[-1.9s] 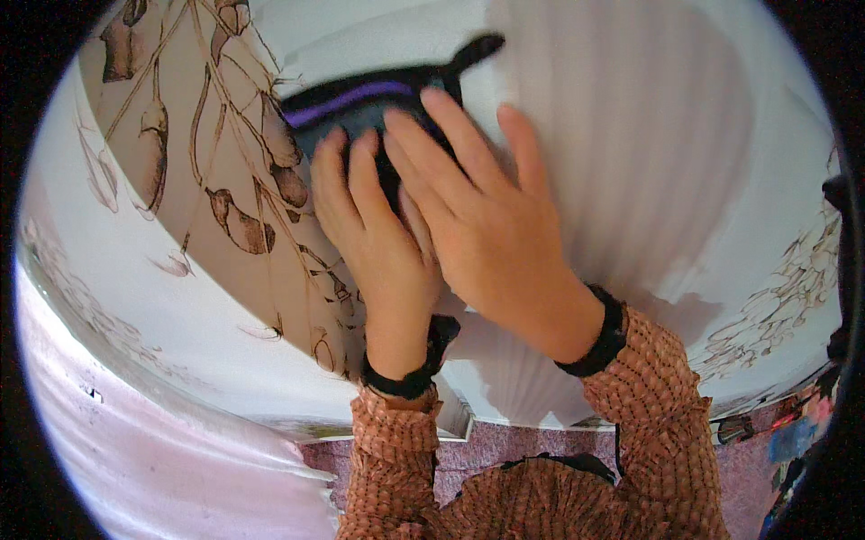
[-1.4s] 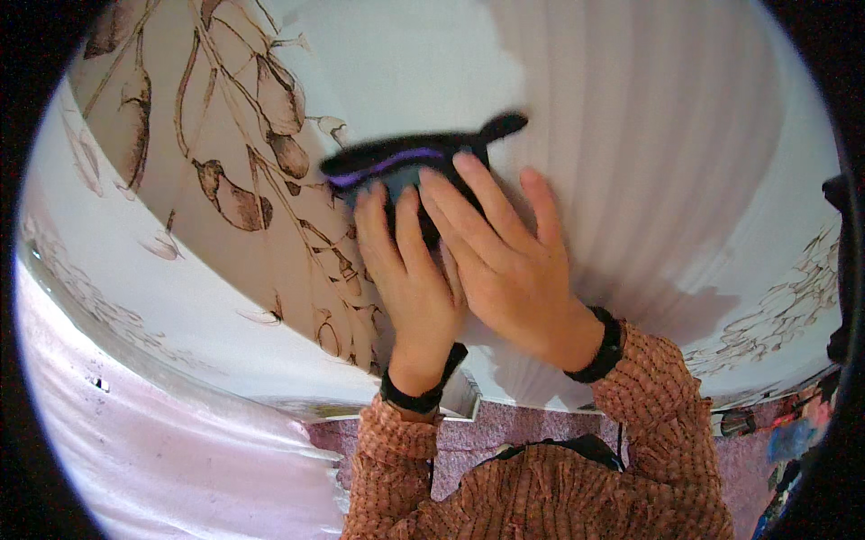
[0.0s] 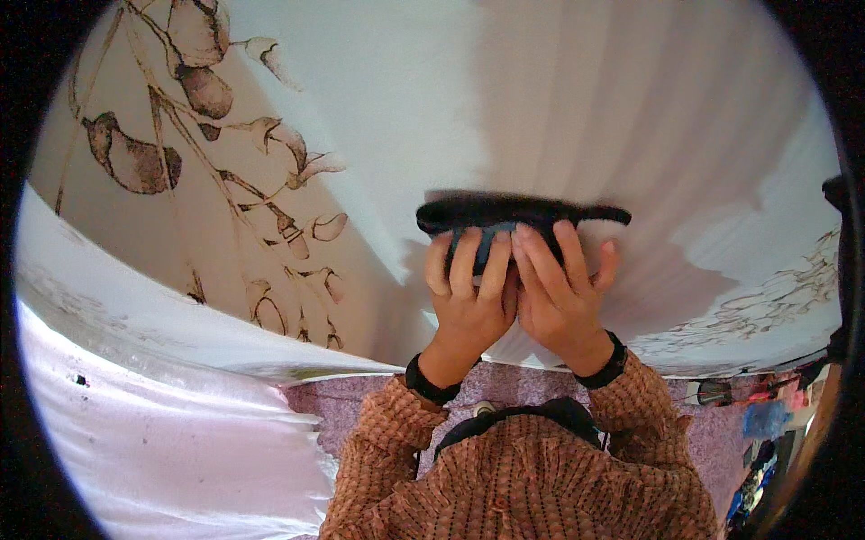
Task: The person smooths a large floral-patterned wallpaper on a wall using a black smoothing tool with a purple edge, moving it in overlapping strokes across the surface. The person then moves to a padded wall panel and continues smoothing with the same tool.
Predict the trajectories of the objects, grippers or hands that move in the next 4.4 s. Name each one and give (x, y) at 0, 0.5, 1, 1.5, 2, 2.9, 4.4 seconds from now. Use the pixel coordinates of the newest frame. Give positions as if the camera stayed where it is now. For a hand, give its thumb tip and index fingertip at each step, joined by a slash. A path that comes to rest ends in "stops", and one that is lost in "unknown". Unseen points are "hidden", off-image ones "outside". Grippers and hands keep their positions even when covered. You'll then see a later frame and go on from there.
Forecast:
folded gray cloth with black and purple trim: (497, 227) (486, 267) (456, 286) (451, 311) (458, 304) (534, 297) (503, 317)
left hand: (501, 268)/(500, 245) (484, 304)/(480, 280) (465, 314)/(451, 289) (472, 336)/(454, 312) (476, 333)/(460, 309) (532, 331)/(540, 308) (511, 339)/(503, 318)
right hand: (526, 278)/(517, 249) (506, 313)/(499, 289) (483, 320)/(472, 304) (480, 339)/(467, 322) (487, 339)/(477, 318) (551, 339)/(545, 319) (522, 337)/(513, 324)

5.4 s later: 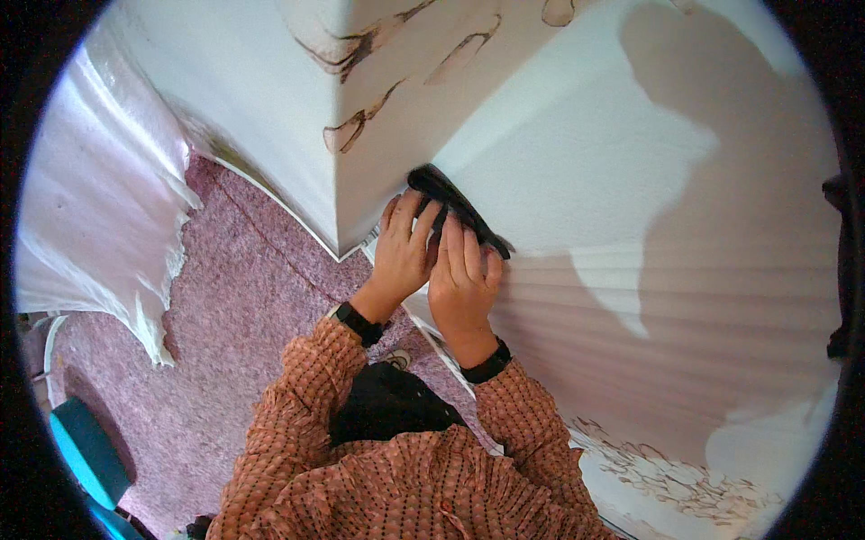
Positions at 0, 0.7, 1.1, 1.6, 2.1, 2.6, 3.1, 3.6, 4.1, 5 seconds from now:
folded gray cloth with black and purple trim: (450, 205) (452, 221) (454, 260) (464, 299) (477, 320) (512, 340) (555, 366) (538, 336) (480, 287) (419, 240)
left hand: (431, 240)/(431, 208) (437, 252)/(438, 224) (443, 289)/(443, 257) (457, 328)/(460, 297) (465, 343)/(472, 318) (490, 358)/(508, 344) (526, 387)/(546, 378) (510, 360)/(530, 349) (467, 316)/(472, 289) (423, 269)/(408, 240)
right hand: (442, 261)/(449, 237) (445, 274)/(452, 253) (452, 303)/(457, 284) (465, 331)/(469, 313) (477, 350)/(482, 335) (508, 375)/(515, 358) (537, 399)/(552, 386) (528, 376)/(540, 359) (477, 327)/(483, 312) (422, 278)/(425, 260)

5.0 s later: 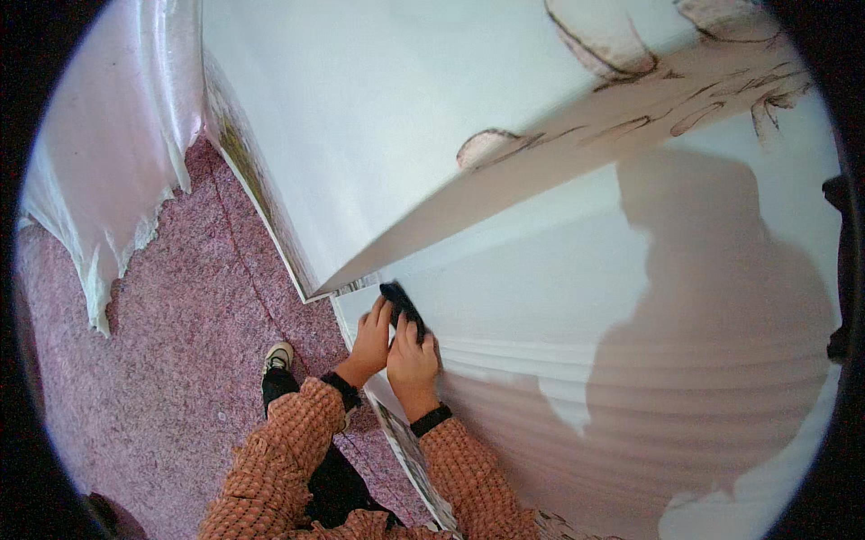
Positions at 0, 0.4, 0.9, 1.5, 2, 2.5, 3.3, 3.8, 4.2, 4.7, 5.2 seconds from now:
folded gray cloth with black and purple trim: (403, 306) (410, 292) (437, 381) (545, 438) (503, 438) (517, 298) outside hidden (619, 26) (645, 16) outside
left hand: (398, 337)/(390, 303) (407, 322)/(395, 287) (437, 399)/(424, 366) (516, 449)/(545, 443) (489, 432)/(506, 395) (466, 252)/(513, 239) outside outside (533, 99)/(588, 35) (562, 97)/(615, 34) (506, 57)/(564, 23)
right hand: (397, 346)/(404, 327) (404, 339)/(410, 321) (430, 415)/(438, 400) (536, 470)/(559, 460) (510, 464)/(529, 460) (500, 395)/(581, 395) (587, 34)/(652, 6) (652, 15)/outside (614, 82)/(676, 55) (646, 73)/(705, 53) (561, 64)/(651, 27)

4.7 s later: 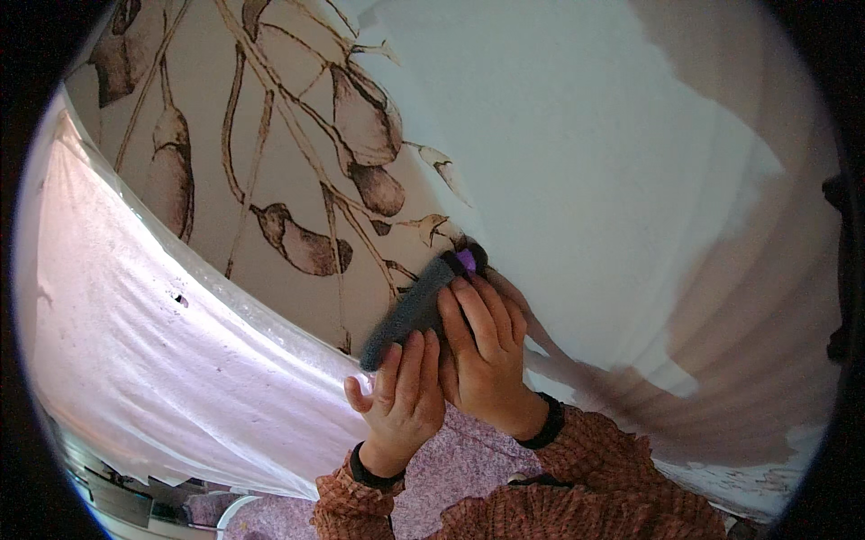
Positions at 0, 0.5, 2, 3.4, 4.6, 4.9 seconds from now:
folded gray cloth with black and purple trim: (419, 308) (406, 300) (509, 386) (522, 386) (511, 397) (518, 395)
left hand: (437, 367)/(423, 333) (420, 367)/(418, 336) (491, 422)/(500, 403) (501, 424)/(512, 401) (492, 439)/(496, 420) (501, 434)/(504, 417)
right hand: (437, 342)/(439, 283) (432, 345)/(427, 293) (499, 414)/(510, 388) (506, 409)/(523, 388) (492, 425)/(514, 403) (497, 420)/(512, 401)

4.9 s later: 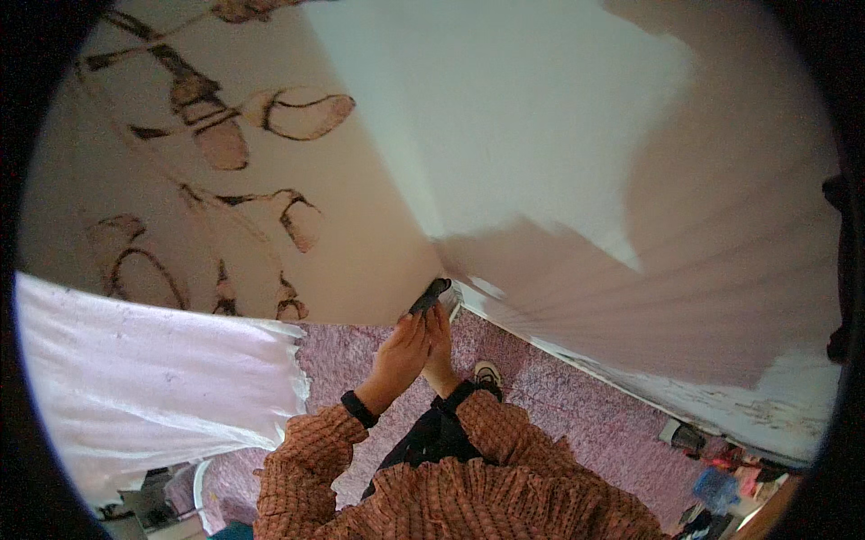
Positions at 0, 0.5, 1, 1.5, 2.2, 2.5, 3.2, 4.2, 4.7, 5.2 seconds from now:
folded gray cloth with black and purple trim: (430, 296) (337, 278) (305, 247) (233, 178) (285, 237) (285, 166) (329, 214) (308, 257) (285, 238) (250, 195)
left hand: (417, 346)/(417, 325) (350, 328)/(341, 311) (320, 277)/(295, 260) (255, 268)/(219, 234) (291, 295)/(267, 260) (292, 284)/(267, 247) (310, 297)/(298, 265) (299, 298)/(287, 269) (289, 283)/(273, 257) (254, 264)/(236, 230)
right hand: (410, 329)/(423, 304) (360, 323)/(345, 298) (333, 324)/(314, 298) (268, 277)/(242, 223) (325, 302)/(284, 254) (316, 299)/(305, 238) (358, 312)/(345, 266) (338, 309)/(320, 274) (307, 293)/(293, 258) (272, 265)/(264, 224)

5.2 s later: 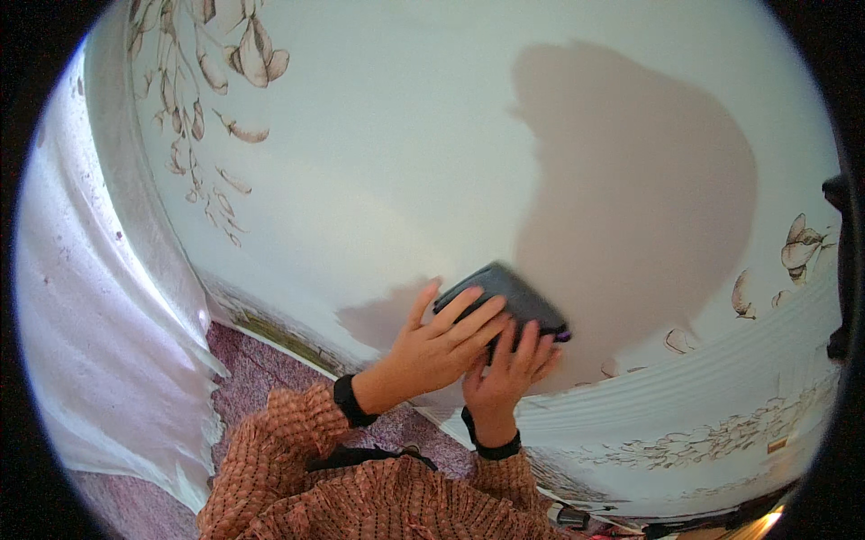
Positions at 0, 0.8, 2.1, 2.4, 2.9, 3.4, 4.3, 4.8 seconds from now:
folded gray cloth with black and purple trim: (506, 301) (533, 301) (569, 257) (541, 231) (564, 217) (536, 222) (458, 318) (480, 325)
left hand: (478, 346)/(495, 321) (515, 332)/(536, 306) (517, 299)/(552, 268) (493, 283)/(525, 249) (508, 278)/(540, 244) (491, 284)/(514, 253) (432, 342)/(452, 328) (450, 353)/(473, 341)
right hand: (485, 350)/(506, 324) (519, 341)/(543, 309) (543, 324)/(580, 285) (517, 305)/(554, 263) (530, 297)/(572, 258) (509, 303)/(541, 266) (457, 353)/(472, 330) (473, 362)/(491, 341)

